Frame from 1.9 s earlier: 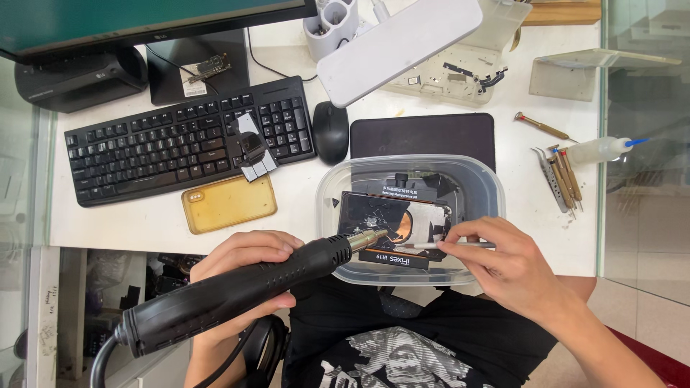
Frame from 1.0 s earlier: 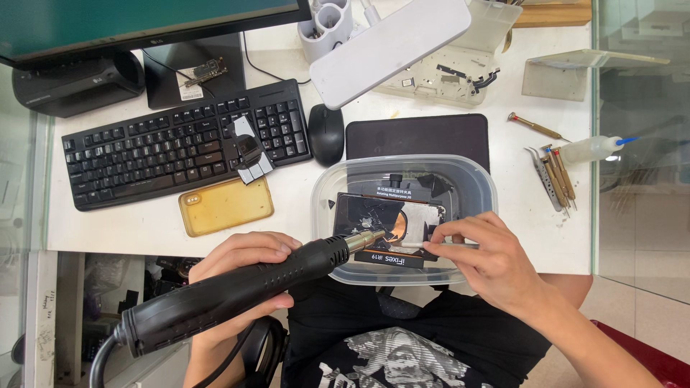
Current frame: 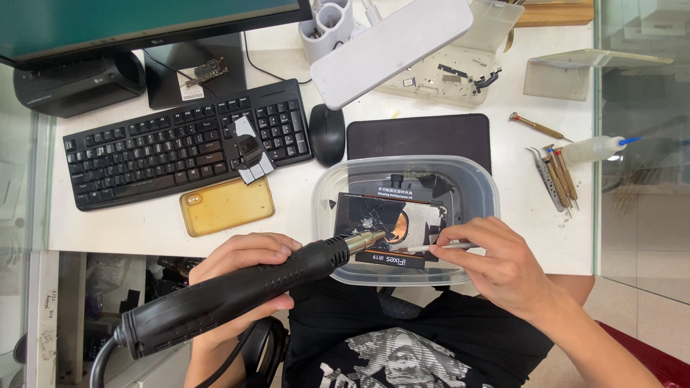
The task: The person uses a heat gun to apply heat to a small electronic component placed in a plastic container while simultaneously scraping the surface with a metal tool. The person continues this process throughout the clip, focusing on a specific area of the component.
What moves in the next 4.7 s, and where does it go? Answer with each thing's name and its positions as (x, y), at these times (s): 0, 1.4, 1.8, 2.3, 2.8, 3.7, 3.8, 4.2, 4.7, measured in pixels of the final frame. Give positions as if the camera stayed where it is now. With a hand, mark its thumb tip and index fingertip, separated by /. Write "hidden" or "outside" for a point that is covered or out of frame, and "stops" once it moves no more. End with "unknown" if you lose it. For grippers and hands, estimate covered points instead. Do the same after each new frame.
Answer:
thin metal scraping tool: (433, 248) (428, 248) (427, 250) (427, 247) (421, 242) stops
right hand: (452, 256)/(432, 251) (446, 259)/(425, 250) (438, 259)/(425, 245) (441, 255)/(425, 244) (435, 252)/(421, 239) (436, 248)/(421, 239) (434, 247)/(421, 237) (433, 251)/(421, 241) (438, 254)/(424, 240)

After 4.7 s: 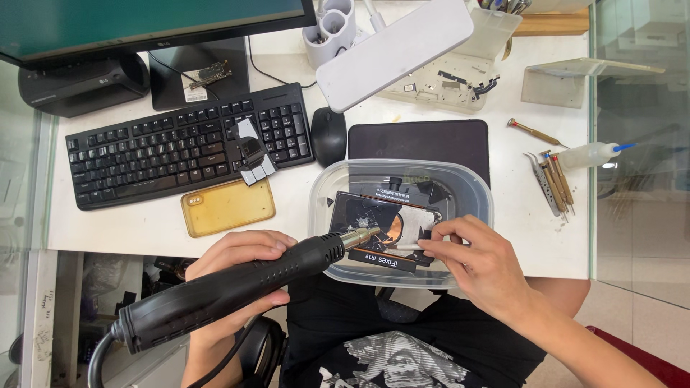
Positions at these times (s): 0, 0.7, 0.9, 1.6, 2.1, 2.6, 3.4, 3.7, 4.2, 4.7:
right hand: (436, 257)/(422, 243) (443, 254)/(421, 244) (443, 253)/(420, 243) (428, 254)/(415, 243) (426, 250)/(418, 238) (430, 258)/(424, 245) (419, 256)/(412, 243) (429, 255)/(421, 243) (429, 260)/(423, 247) (421, 260)/(418, 249)

